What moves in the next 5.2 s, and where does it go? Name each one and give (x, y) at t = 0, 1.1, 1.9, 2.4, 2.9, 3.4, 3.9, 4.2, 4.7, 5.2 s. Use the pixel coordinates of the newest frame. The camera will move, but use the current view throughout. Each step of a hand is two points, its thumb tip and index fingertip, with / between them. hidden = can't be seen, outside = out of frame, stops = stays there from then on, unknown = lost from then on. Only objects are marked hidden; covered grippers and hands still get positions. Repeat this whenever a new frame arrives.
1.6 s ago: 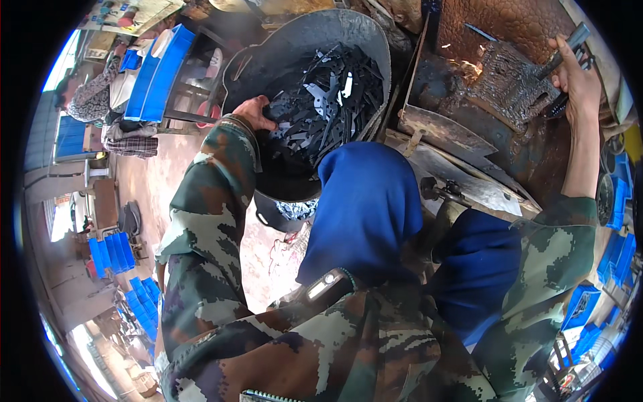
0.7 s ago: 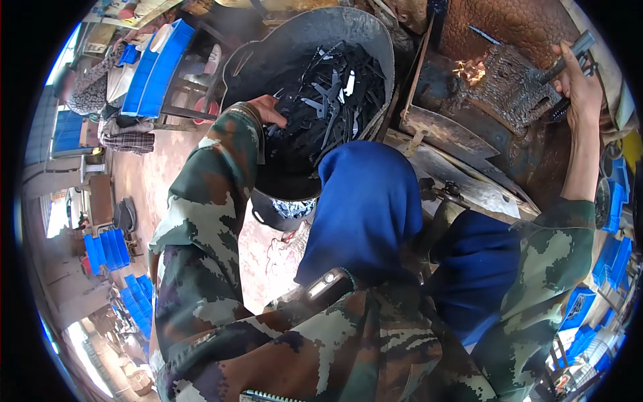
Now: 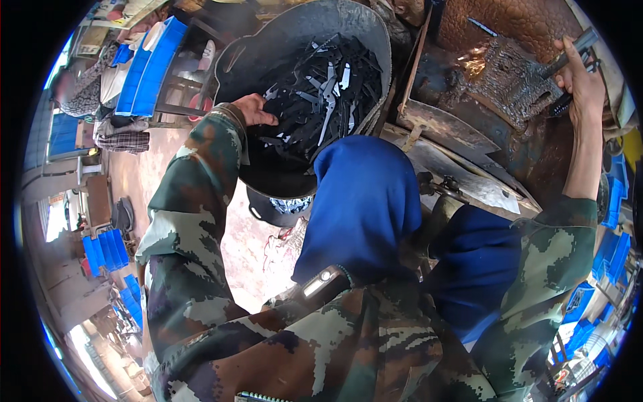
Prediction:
flat metal plier blank: hidden hidden hidden hidden hidden hidden (287, 101) (286, 99) (266, 95) (486, 7)
handful of dark metal blanks: (269, 107) (212, 99) (327, 64) hidden hidden hidden hidden hidden hidden hidden
left hand: (273, 121)/(264, 118) (205, 112)/(205, 110) (306, 77)/(326, 61) (289, 119)/(287, 109) (304, 133)/(296, 119) (304, 126)/(299, 116) (295, 105)/(296, 105) (284, 104)/(290, 105) (268, 98)/(269, 97) (483, 25)/(487, 20)

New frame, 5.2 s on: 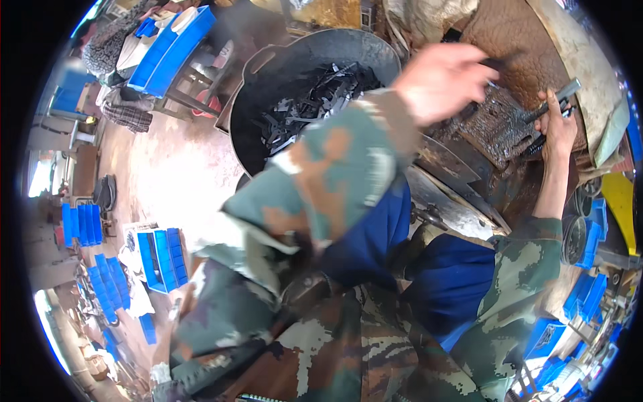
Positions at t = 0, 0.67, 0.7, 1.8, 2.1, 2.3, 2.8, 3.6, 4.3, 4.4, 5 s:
rusty grinding jig with rod handle: (510, 122) (534, 130) (538, 133) (515, 191) (515, 191) (515, 191) (515, 191) (515, 191) (508, 190) (509, 184) (518, 135)
stack of dark metal blanks: (545, 136) (556, 141) (560, 146) (537, 211) (539, 201) (532, 187) (535, 193) (543, 211) (483, 238) (488, 232) (561, 135)
flat metal plier blank: hidden hidden hidden (488, 141) (516, 139) (538, 148) (528, 164) hidden hidden hidden hidden
flat metal plier blank: (490, 63) (541, 100) (543, 99) (481, 127) (517, 122) (525, 133) (480, 118) (484, 135) (478, 128) (474, 119) hidden
left hand: (485, 78)/(489, 74) (539, 109)/(536, 113) (546, 108)/(543, 112) (478, 131)/(475, 125) (516, 131)/(511, 140) (526, 146)/(520, 156) (474, 118)/(476, 120) (485, 128)/(480, 125) (482, 113)/(464, 109) (479, 105)/(461, 104) (500, 96)/(493, 95)
right hand: (548, 91)/(543, 96) (556, 102)/(553, 109) (562, 105)/(558, 111) (532, 186)/(528, 181) (554, 172)/(547, 167) (546, 158)/(539, 152) (545, 165)/(535, 166) (556, 185)/(550, 191) (474, 240)/(477, 219) (478, 230)/(483, 211) (547, 109)/(549, 116)

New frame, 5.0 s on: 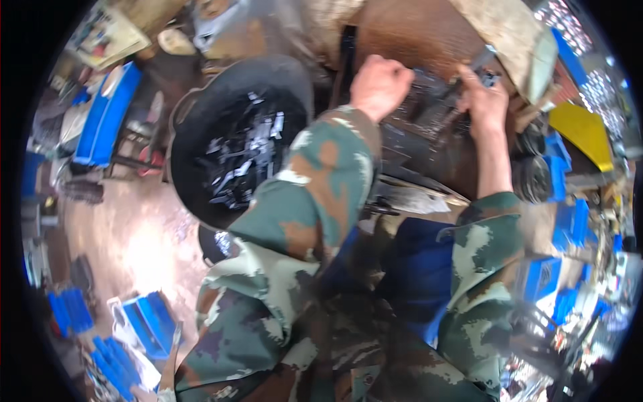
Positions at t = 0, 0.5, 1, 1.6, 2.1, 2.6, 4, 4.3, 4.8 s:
stack of dark metal blanks: (482, 88) (474, 86) (475, 96) (473, 93) (471, 92) (470, 90) (460, 84) (464, 88) (463, 89)
flat metal plier blank: hidden hidden hidden (239, 101) (231, 88) (236, 148) (433, 64) (439, 77) (435, 80)
left hand: (408, 73)/(403, 75) (409, 66)/(404, 65) (264, 108)/(246, 96) (245, 106)/(236, 103) (223, 97)/(228, 96) (228, 148)/(235, 143) (423, 67)/(422, 83) (435, 79)/(431, 94) (431, 81)/(418, 96)
right hand: (460, 68)/(464, 74) (461, 58)/(464, 64) (465, 60)/(466, 65) (462, 56)/(462, 58) (461, 56)/(460, 59) (460, 55)/(457, 59) (448, 52)/(451, 61) (454, 56)/(457, 66) (453, 53)/(453, 59)

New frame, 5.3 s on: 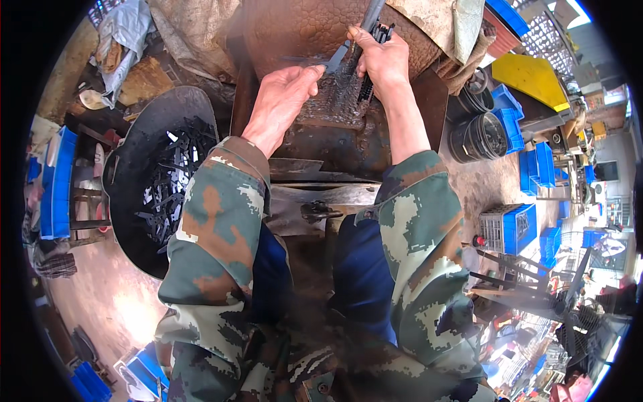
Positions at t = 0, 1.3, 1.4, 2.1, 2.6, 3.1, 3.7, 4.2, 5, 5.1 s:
rusty grinding jig with rod handle: (340, 90) (338, 89) (339, 90) (337, 87) (345, 124) (345, 153) stops
stack of dark metal blanks: (372, 66) (374, 64) (375, 65) (373, 65) (376, 137) (362, 200) (393, 130) (385, 131) (403, 142) (409, 146)
flat metal plier blank: hidden hidden hidden hidden hidden (320, 114) (345, 103) (360, 105) hidden hidden
flat metal plier blank: (332, 64) (329, 61) (330, 61) (316, 51) (314, 59) (314, 106) (335, 82) (312, 86) (321, 113) (320, 111)
left hand: (325, 68)/(313, 89) (321, 65)/(310, 87) (321, 65)/(310, 86) (317, 62)/(317, 69) (306, 72)/(305, 83) (309, 111)/(301, 105) (332, 95)/(334, 105) (311, 90)/(317, 97) (306, 115)/(308, 109) (308, 110)/(307, 106)
right hand: (351, 29)/(358, 39) (352, 28)/(358, 38) (352, 29)/(358, 38) (353, 31)/(360, 39) (346, 152)/(349, 133) (360, 211)/(346, 191) (382, 97)/(379, 95) (375, 96)/(379, 98) (413, 101)/(407, 104) (408, 108)/(405, 111)

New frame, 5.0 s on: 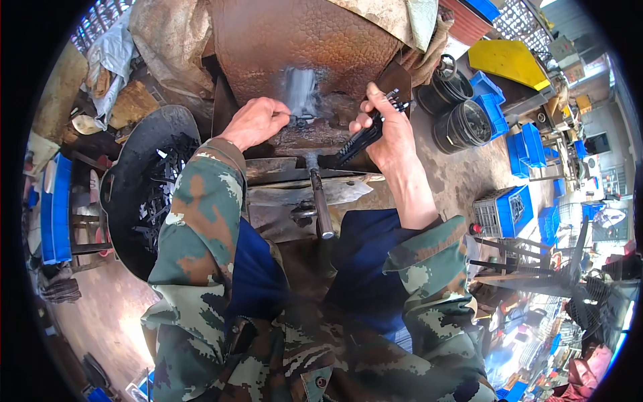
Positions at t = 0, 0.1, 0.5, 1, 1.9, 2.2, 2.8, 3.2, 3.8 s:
rusty grinding jig with rod handle: (310, 149) (310, 149) (310, 149) (304, 132) (307, 83) (299, 83) (302, 89) stops
stack of dark metal blanks: (370, 131) (375, 134) (342, 179) (332, 165) (345, 71) (344, 68) (359, 81) (361, 92) (351, 110)
flat metal plier blank: (294, 117) (293, 115) (281, 116) hidden hidden hidden hidden hidden hidden
left hand: (281, 120)/(283, 115) (282, 115)/(281, 112) (264, 107)/(258, 108) (254, 93)/(253, 91) (322, 88)/(324, 90) (331, 75)/(341, 89) (358, 96)/(356, 105) (362, 96)/(367, 110) (356, 106)/(368, 118)
right hand: (374, 91)/(368, 96) (368, 98)/(366, 101) (336, 187)/(325, 174) (312, 176)/(309, 155) (328, 36)/(326, 36) (331, 35)/(327, 35) (369, 42)/(360, 43) (383, 36)/(369, 31) (354, 46)/(355, 34)

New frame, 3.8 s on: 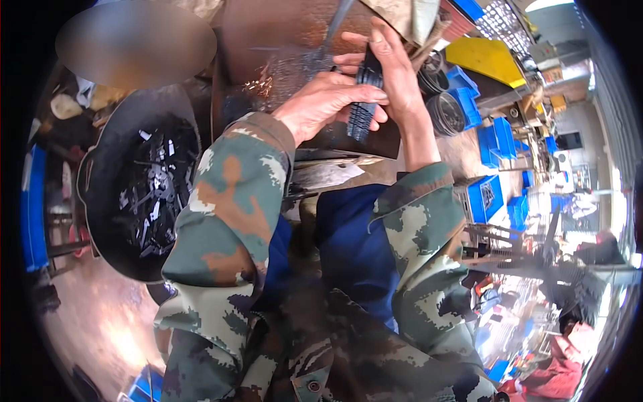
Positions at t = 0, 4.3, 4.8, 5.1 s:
left hand: (377, 89)/(381, 102) outside outside outside
right hand: (378, 34)/(372, 22) (440, 337)/(440, 334) (397, 90)/(397, 78) (332, 18)/(334, 17)

